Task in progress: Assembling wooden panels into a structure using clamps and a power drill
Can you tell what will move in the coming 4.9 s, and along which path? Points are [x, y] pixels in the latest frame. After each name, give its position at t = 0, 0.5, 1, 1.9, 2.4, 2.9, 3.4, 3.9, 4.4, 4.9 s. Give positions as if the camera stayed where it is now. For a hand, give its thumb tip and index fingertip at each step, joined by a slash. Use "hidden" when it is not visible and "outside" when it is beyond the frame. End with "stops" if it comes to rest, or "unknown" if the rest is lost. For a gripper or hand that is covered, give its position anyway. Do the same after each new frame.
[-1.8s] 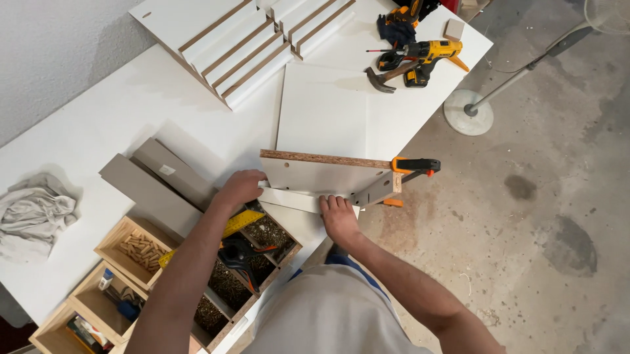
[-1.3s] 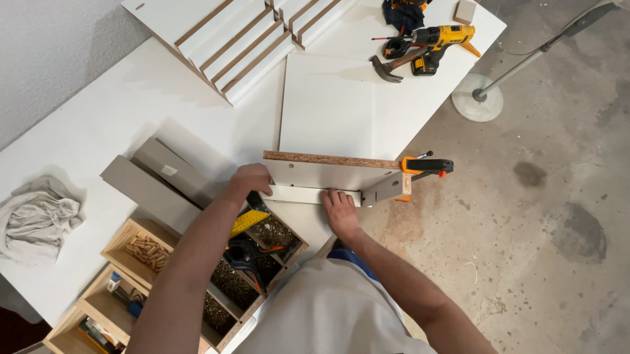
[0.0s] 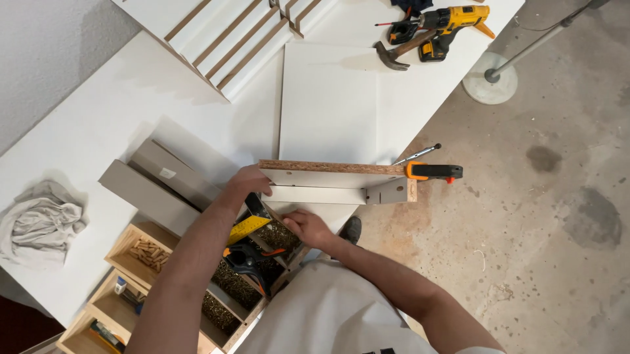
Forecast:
left hand: [275, 198]/[268, 184] [277, 199]/[271, 190] [282, 197]/[276, 179] [282, 198]/[280, 172] [288, 195]/[274, 173] [287, 194]/[274, 168] [287, 194]/[272, 168] [289, 194]/[271, 171] [290, 191]/[273, 166] [283, 210]/[275, 189]
right hand: [287, 218]/[285, 211] [281, 221]/[280, 217] [298, 203]/[297, 196] [300, 202]/[296, 196] [309, 200]/[302, 195] [365, 209]/[381, 202] [365, 204]/[374, 203] [365, 205]/[375, 202] [315, 206]/[314, 201] [310, 202]/[307, 195]

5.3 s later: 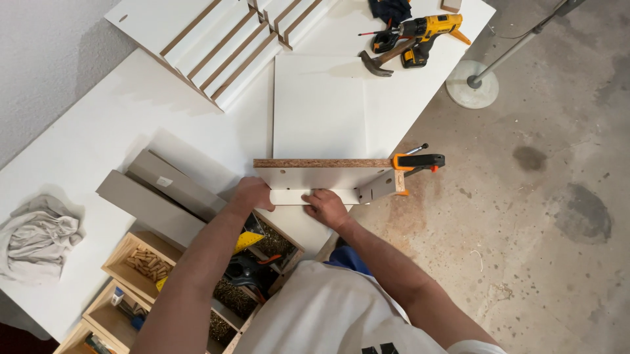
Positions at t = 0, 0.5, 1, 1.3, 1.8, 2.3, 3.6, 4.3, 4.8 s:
wooden divided tray of screws: [237, 285] [237, 285] [237, 285] [237, 285] [237, 285] [237, 285] [237, 278] [193, 329] [194, 326]
left hand: [276, 209]/[268, 195] [277, 212]/[259, 187] [274, 213]/[266, 195] [279, 213]/[262, 190] [282, 211]/[272, 189] [206, 262]/[192, 250] [177, 349]/outside outside outside
right hand: [305, 204]/[303, 198] [305, 204]/[302, 197] [304, 204]/[302, 198] [305, 204]/[302, 198] [304, 205]/[302, 198] [291, 220]/[289, 216] [271, 247]/[263, 225] [220, 306]/[217, 274] [211, 219]/[225, 216]

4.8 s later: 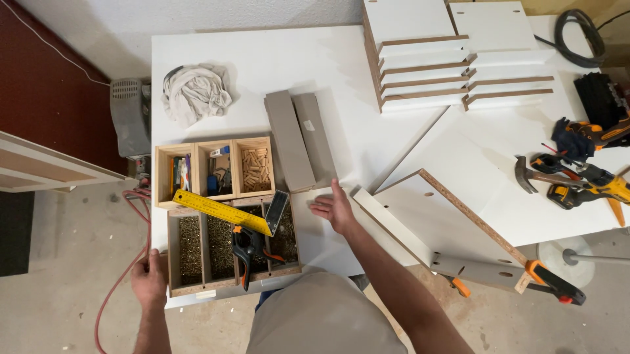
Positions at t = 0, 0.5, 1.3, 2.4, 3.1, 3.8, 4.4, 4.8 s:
narrow white wooden strip: [391, 226] [391, 226] [391, 226] [391, 226] [395, 230] [395, 231] [402, 234] [395, 222]
plain grey board stack: [289, 141] [281, 132] stops
grey board stack with white sticker: [315, 138] [306, 132] stops
left hand: [153, 251]/[155, 259] [160, 249]/[157, 254] [259, 208]/[256, 205] [214, 252]/[212, 254] [365, 216]/[372, 195] [369, 219]/[370, 198] [383, 230]/[388, 186] [364, 258]/[348, 238]
right hand: [332, 181]/[329, 187] [297, 173]/[302, 174] [318, 217]/[316, 213] [241, 226]/[238, 222] [415, 251]/[402, 251] [411, 258]/[402, 261] [558, 245]/[561, 245] [577, 182]/[599, 182]

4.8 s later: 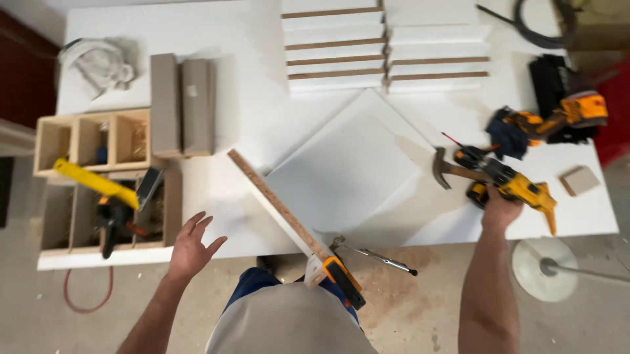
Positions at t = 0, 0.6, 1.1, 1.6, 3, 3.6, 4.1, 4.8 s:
yellow cordless drill: [514, 185] [451, 252] outside [259, 348] outside outside outside outside
small screw: hidden hidden hidden hidden hidden [253, 252] [258, 251] [270, 246]
left hand: [224, 239]/[211, 218] [110, 222]/[107, 218] [135, 213]/[129, 215] [154, 203]/[148, 209] [204, 220]/[217, 217] [256, 234]/[259, 236] [259, 235]/[260, 238] [269, 246]/[271, 248]

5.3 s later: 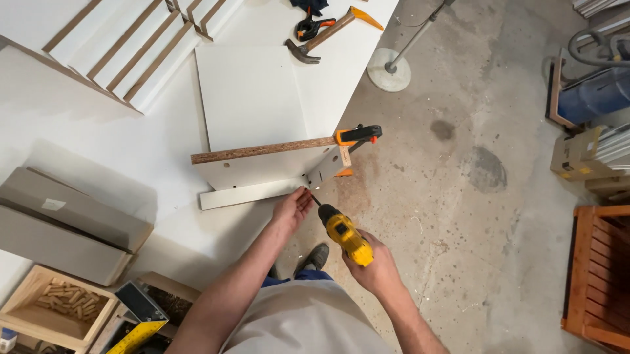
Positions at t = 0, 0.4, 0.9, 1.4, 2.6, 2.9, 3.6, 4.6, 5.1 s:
yellow cordless drill: [345, 234] [335, 199] [334, 188] [331, 184] [345, 243] [343, 241] [332, 184] [329, 171] [329, 170]
left hand: [303, 189]/[306, 190] [303, 184]/[307, 182] [301, 182]/[304, 181] [303, 182]/[305, 180] [307, 172]/[310, 174] [309, 169]/[311, 174] [229, 213]/[213, 196] [233, 204]/[220, 187] [233, 204]/[220, 186]
right hand: [347, 253]/[349, 234] [334, 221]/[345, 220] [331, 206]/[344, 208] [326, 198]/[340, 204] [348, 251]/[350, 228] [348, 247]/[349, 224] [326, 201]/[338, 204] [324, 189]/[336, 204] [321, 185]/[334, 194]

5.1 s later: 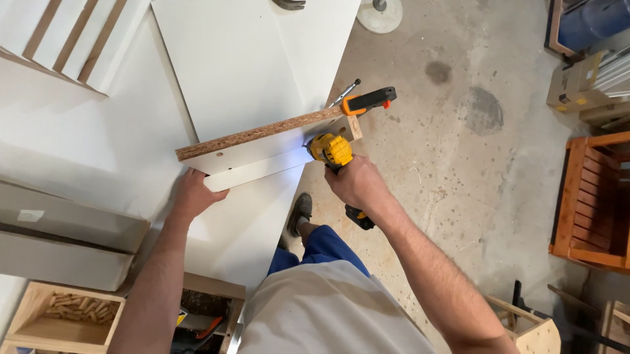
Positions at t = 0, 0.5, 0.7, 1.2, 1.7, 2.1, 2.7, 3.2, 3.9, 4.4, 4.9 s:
yellow cordless drill: [332, 151] [329, 154] [328, 155] [328, 154] [329, 154] [330, 157] [330, 155] [329, 158] [331, 155] [330, 157] [339, 197]
right hand: [324, 170]/[339, 177] [325, 172]/[339, 173] [325, 173]/[339, 173] [327, 170]/[340, 171] [327, 171]/[341, 172] [328, 173]/[340, 173] [328, 171]/[341, 170] [328, 172]/[342, 173] [329, 169]/[341, 170] [336, 177]/[343, 168] [358, 222]/[349, 190]

